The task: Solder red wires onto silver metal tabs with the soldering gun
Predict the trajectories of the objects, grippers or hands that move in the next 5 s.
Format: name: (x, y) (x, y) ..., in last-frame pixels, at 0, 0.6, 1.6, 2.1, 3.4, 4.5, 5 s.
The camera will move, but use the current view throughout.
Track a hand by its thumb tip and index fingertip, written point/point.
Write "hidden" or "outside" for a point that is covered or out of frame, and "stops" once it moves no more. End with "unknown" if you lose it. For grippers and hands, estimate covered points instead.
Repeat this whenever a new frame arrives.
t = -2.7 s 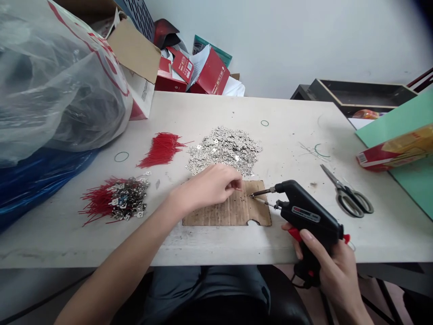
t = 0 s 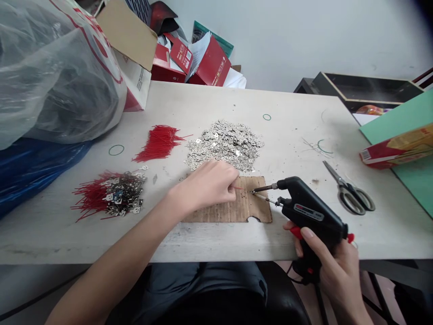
right hand: (301, 224)/(289, 225) (302, 224)/(290, 224) (300, 228)/(293, 234) (300, 228)/(293, 230) (301, 224)/(293, 227) (301, 225)/(295, 231) (302, 223)/(293, 227)

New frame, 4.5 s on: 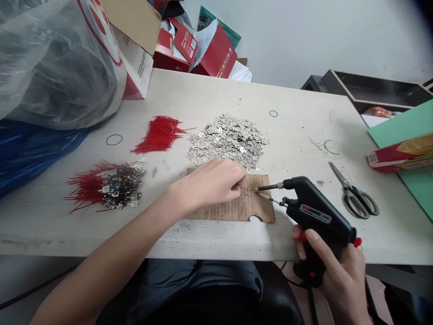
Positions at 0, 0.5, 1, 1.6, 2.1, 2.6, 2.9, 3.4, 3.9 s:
black soldering gun: (319, 218) (320, 217) (320, 217) (320, 217) (320, 217) (321, 216) (320, 217) (320, 217) (327, 216)
left hand: (230, 185)/(230, 191) (233, 186)/(231, 192) (234, 188)/(233, 194) (235, 188)/(234, 194) (237, 188)/(236, 194) stops
right hand: (305, 226)/(298, 232) (307, 224)/(296, 228) (306, 225)/(295, 228) (306, 225)/(300, 230) (306, 224)/(295, 227) (307, 226)/(295, 226) (306, 226)/(296, 227) (306, 226)/(295, 226) (313, 223)/(304, 224)

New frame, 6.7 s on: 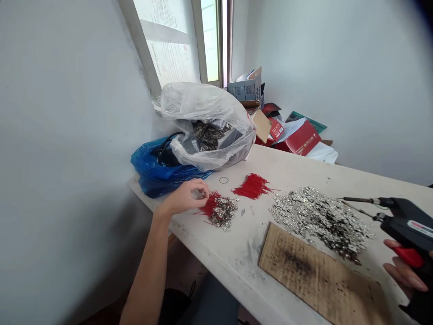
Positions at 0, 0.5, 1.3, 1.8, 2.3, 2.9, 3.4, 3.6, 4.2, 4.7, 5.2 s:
silver metal tab: hidden hidden hidden hidden (307, 204) (357, 241) (377, 302) (381, 302) hidden hidden hidden
left hand: (208, 200)/(207, 202) (213, 199)/(211, 201) (304, 218)/(312, 210) (309, 211)/(309, 206) (310, 208)/(311, 209) (354, 241)/(352, 242) (360, 291)/(352, 285) (364, 293)/(367, 290) (371, 296)/(372, 302) (354, 286)/(358, 288) (351, 283)/(348, 286)

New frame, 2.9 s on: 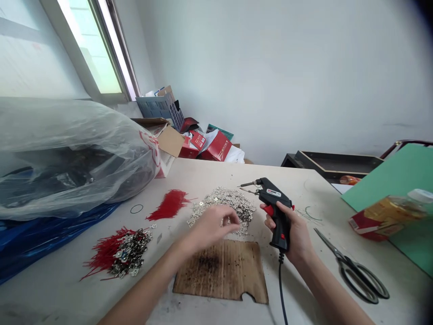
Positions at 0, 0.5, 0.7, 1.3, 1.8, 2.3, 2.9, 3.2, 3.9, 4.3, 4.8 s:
silver metal tab: (240, 226) (256, 266) (258, 263) hidden hidden hidden hidden hidden hidden hidden hidden
left hand: (239, 227)/(238, 228) (249, 264)/(244, 263) (250, 264)/(252, 260) (254, 264)/(255, 267) (244, 263)/(247, 263) stops

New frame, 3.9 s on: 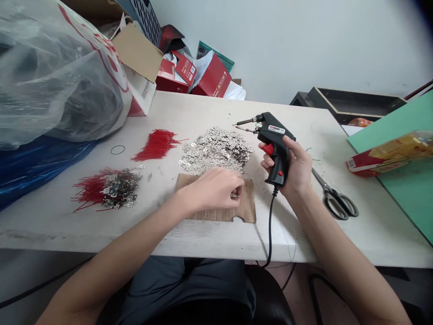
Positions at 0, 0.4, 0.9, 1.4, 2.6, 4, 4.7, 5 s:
black soldering gun: (277, 135) (277, 135) (276, 136) (277, 136) hidden (299, 132) (299, 225) (289, 224)
short red wire: hidden hidden hidden hidden hidden (210, 166) (221, 197) (223, 200)
left hand: (233, 195)/(233, 198) (234, 195)/(234, 198) (234, 195)/(235, 197) (234, 196)/(235, 198) (146, 161)/(149, 157) (202, 168)/(206, 170) (211, 195)/(207, 199) (214, 196)/(209, 201)

